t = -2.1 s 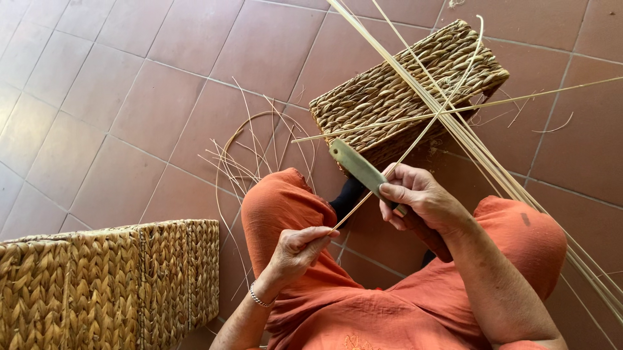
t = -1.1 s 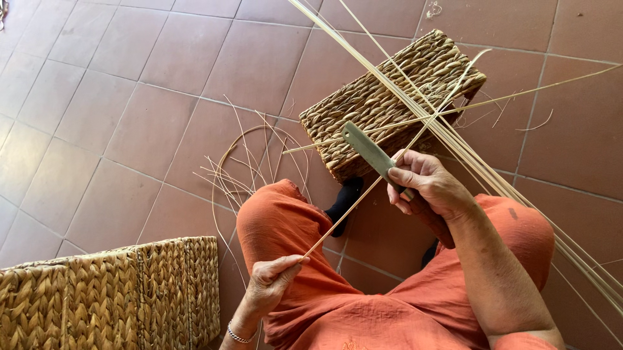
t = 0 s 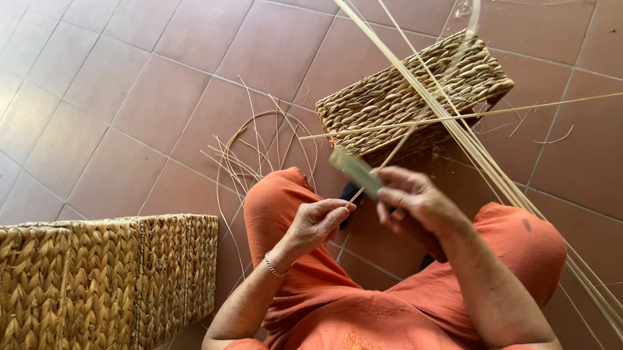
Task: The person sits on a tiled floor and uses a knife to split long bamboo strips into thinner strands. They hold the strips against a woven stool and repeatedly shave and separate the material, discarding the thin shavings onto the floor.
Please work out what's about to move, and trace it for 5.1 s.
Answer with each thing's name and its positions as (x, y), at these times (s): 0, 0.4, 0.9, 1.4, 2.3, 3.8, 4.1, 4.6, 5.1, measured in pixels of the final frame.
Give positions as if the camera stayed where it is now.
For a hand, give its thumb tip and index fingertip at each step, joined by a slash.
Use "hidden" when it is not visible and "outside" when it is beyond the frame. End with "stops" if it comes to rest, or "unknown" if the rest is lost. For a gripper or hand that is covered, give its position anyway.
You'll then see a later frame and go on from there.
wooden-handled knife: (389, 203) (448, 165) (370, 228) (394, 200) (366, 227) (385, 206) (406, 185) (432, 166) (508, 146)
thin flexible bamboo strand: (414, 128) (431, 142) (412, 136) (415, 148) (392, 147) (345, 211) (332, 219) (309, 232) (246, 200)
left hand: (342, 211)/(351, 209) (325, 231)/(334, 230) (341, 220)/(346, 211) (314, 241)/(322, 236) (336, 234)/(341, 225) (325, 234)/(333, 229) (301, 249)/(310, 242) (277, 258)/(285, 251) (239, 236)/(247, 230)
right hand: (380, 192)/(365, 180) (445, 143)/(428, 127) (356, 212)/(350, 209) (386, 183)/(384, 185) (353, 212)/(352, 212) (376, 191)/(373, 189) (403, 168)/(401, 166) (434, 148)/(433, 145) (513, 121)/(505, 114)

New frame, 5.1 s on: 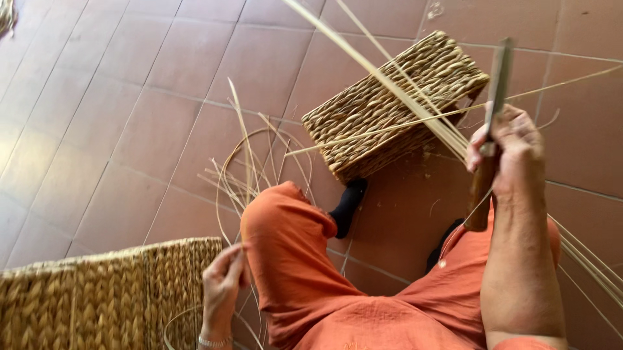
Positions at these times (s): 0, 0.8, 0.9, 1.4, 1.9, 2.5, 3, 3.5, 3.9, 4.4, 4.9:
wooden-handled knife: (491, 139) (464, 156) (464, 156) (455, 152) (450, 146) (460, 154) (450, 175) (406, 202) (389, 212) (389, 212) (408, 199)
thin flexible bamboo strand: (245, 219) (141, 222) (101, 203) (183, 301) outside (279, 340) hidden hidden hidden hidden hidden
long pale bamboo strip: (479, 106) (479, 106) (479, 106) (479, 106) (479, 106) (479, 106) (479, 106) (512, 107) (506, 133) (494, 126) (484, 128)
left hand: (242, 256)/(250, 248) (73, 162)/(83, 155) (111, 180)/(118, 174) (227, 244)/(230, 240) outside outside (311, 164)/(310, 145) (335, 155)/(334, 156) (349, 191)/(348, 187) (344, 204)/(346, 201) (304, 225)/(308, 222)
right hand: (491, 114)/(483, 108) (445, 160)/(449, 132) (446, 158)/(449, 131) (435, 155)/(438, 129) (432, 151)/(433, 126) (445, 152)/(447, 128) (435, 157)/(432, 138) (397, 174)/(386, 166) (380, 188)/(368, 180) (385, 189)/(378, 189) (405, 179)/(397, 176)

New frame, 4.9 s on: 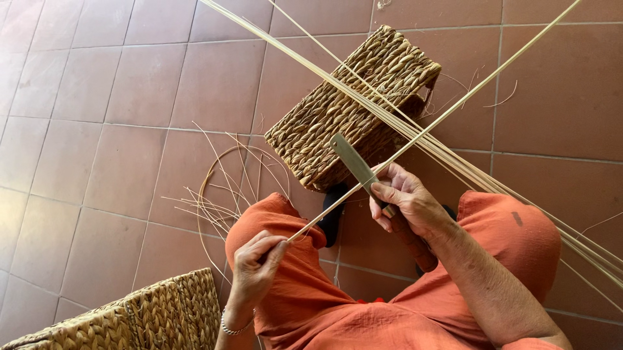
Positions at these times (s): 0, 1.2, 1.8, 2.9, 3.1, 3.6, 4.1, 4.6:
wooden-handled knife: (384, 202) (370, 209) (383, 196) (369, 211) (382, 194) (415, 172) (409, 170) (409, 185)
long pale bamboo strip: (453, 109) (424, 127) (413, 137) (394, 159) (393, 156) (395, 160) (406, 149) (404, 159)
left hand: (286, 246)/(290, 241) (320, 221)/(325, 223) (276, 258)/(283, 255) (319, 220)/(325, 222) (307, 227)/(313, 227) (265, 243)/(272, 242) (351, 169)/(352, 164) (364, 173)/(364, 171)
right hand: (377, 183)/(369, 180) (360, 197)/(353, 188) (378, 181)/(372, 171) (362, 199)/(352, 192) (376, 183)/(366, 182) (413, 157)/(398, 148) (405, 152)/(396, 148) (406, 170)/(397, 169)

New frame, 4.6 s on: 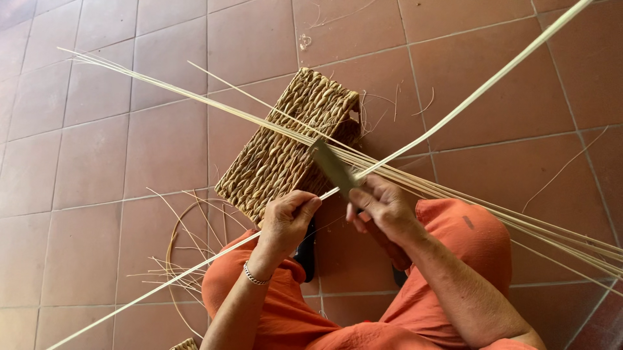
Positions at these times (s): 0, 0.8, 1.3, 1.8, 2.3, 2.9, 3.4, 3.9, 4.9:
wooden-handled knife: (361, 205) (403, 188) (363, 210) (362, 211) (403, 186) (346, 223) (361, 210) (370, 206) (417, 194)
long pale bamboo strip: (341, 188) (358, 185) (293, 212) (305, 209) (297, 208) (286, 223) (299, 215) (302, 214) (245, 227)
left hand: (317, 204)/(317, 202) (262, 229)/(267, 226) (312, 207)/(314, 203) (320, 205)/(322, 201) (287, 216)/(292, 212) (316, 205)/(321, 200) (309, 210)/(315, 212) (300, 214)/(307, 216) (270, 215)/(277, 216)
right hand: (355, 192)/(347, 193) (404, 170)/(392, 166) (356, 192)/(344, 190) (357, 194)/(346, 196) (397, 171)/(390, 178) (336, 207)/(324, 195) (354, 200)/(346, 172) (369, 196)/(365, 165) (421, 173)/(410, 143)

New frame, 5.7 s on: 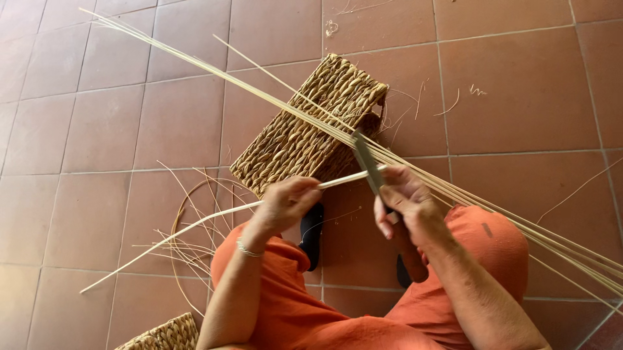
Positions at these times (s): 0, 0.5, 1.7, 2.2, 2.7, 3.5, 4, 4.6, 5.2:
wooden-handled knife: (390, 207) (406, 209) (379, 232) (381, 235) (381, 237) (377, 237) (382, 223) (375, 231) (387, 216)
long pale bamboo strip: (234, 209) (212, 225) (215, 227) (216, 226) (216, 225) (214, 227) (215, 227) (219, 230) (228, 224)
left hand: (318, 192)/(319, 183) (346, 188)/(348, 184) (343, 206)/(342, 206) (344, 209)/(341, 209) (345, 212)/(342, 212) (350, 218)/(347, 213) (345, 207)/(345, 204) (352, 216)/(353, 212) (343, 205)/(342, 212)
right hand: (384, 188)/(373, 176) (405, 183)/(387, 156) (388, 209)/(352, 200) (389, 215)/(353, 204) (389, 220)/(352, 205) (386, 224)/(357, 209) (391, 200)/(355, 193) (384, 203)/(350, 205) (397, 192)/(347, 198)

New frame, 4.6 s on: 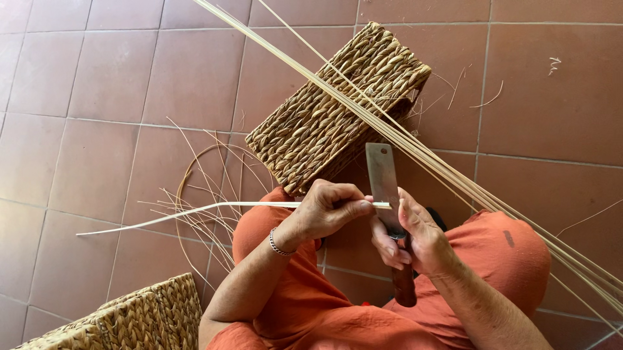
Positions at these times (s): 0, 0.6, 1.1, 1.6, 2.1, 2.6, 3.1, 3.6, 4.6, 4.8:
wooden-handled knife: (393, 227) (409, 214) (400, 214) (389, 214) (395, 198) (386, 200) (406, 186) (454, 165) (376, 188) (386, 179)
long pale bamboo strip: (230, 203) (239, 198) (240, 206) (241, 206) (240, 211) (238, 213) (254, 214) (290, 176) (332, 173) (338, 171)
left hand: (370, 206)/(371, 202) (362, 194)/(358, 200) (364, 196)/(359, 202) (365, 197)/(365, 202) (367, 176)/(356, 156) (389, 174)/(387, 167) (323, 161)/(328, 164) (107, 166)/(130, 168) (411, 155)/(390, 125) (370, 136)/(361, 141)
right hand: (408, 200)/(370, 195) (426, 190)/(367, 188) (419, 193)/(364, 189) (407, 197)/(360, 198) (409, 173)/(365, 169) (397, 169)/(372, 183) (420, 151)/(380, 158) (481, 130)/(435, 133) (374, 154)/(363, 168) (393, 142)/(372, 157)

